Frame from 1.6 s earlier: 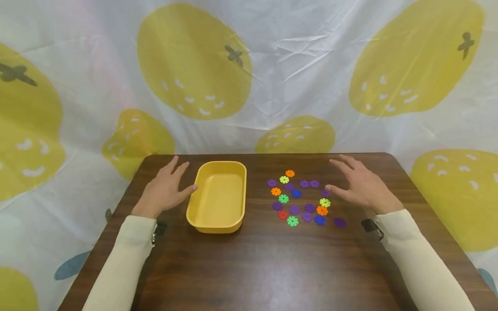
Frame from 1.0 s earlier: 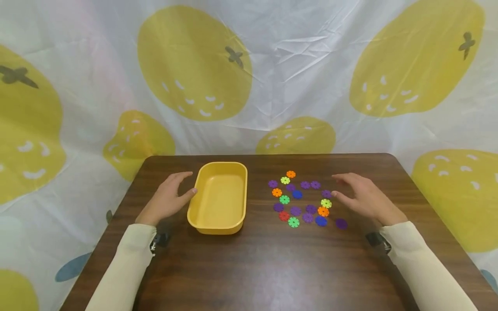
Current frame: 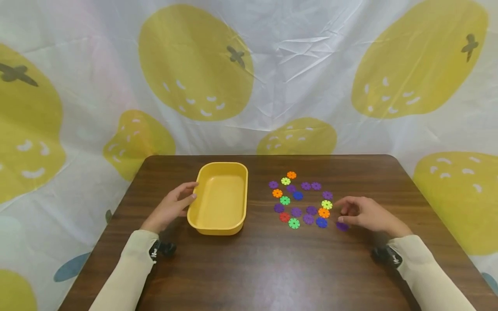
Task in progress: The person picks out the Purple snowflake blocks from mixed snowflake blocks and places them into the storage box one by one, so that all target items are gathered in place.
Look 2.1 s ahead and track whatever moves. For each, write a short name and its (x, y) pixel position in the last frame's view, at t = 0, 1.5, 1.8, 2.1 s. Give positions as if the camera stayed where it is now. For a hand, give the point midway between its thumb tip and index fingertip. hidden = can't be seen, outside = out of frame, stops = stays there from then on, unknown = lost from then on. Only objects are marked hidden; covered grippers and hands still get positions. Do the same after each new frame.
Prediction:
purple snowflake block: (342, 225) (326, 195) (319, 184) (307, 176)
right hand: (334, 210) (321, 195) (315, 185) (305, 177)

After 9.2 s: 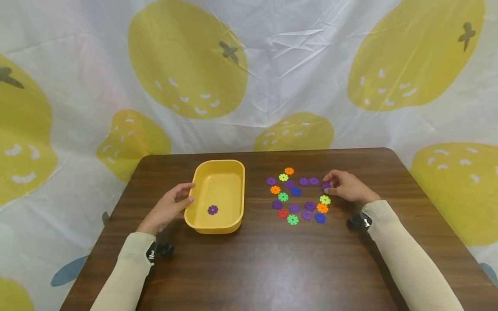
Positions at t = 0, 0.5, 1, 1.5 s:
purple snowflake block: (326, 185) (319, 177) (308, 170) (293, 164)
right hand: (323, 186) (315, 178) (303, 171) (289, 164)

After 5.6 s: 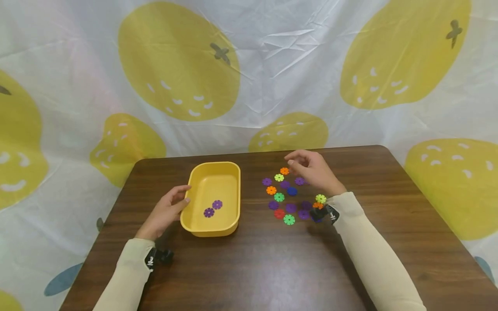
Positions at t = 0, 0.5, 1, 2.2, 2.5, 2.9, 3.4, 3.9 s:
purple snowflake block: (310, 181) (310, 181) (310, 181) (312, 178) (309, 175) (301, 171) (284, 166) (261, 169)
right hand: (287, 161) (304, 162) (311, 171) (308, 179) (305, 176) (297, 173) (281, 168) (258, 168)

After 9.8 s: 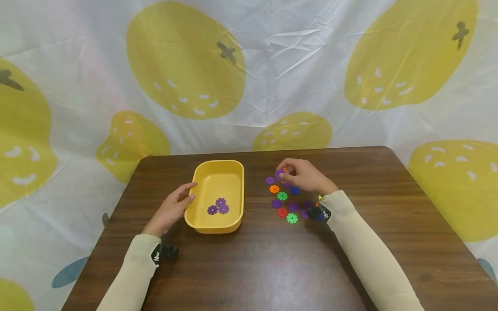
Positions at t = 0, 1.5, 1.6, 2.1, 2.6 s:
purple snowflake block: (279, 175) (224, 180) (221, 180) (213, 202) (213, 202)
right hand: (279, 174) (227, 177) (224, 179) (222, 181) (231, 177)

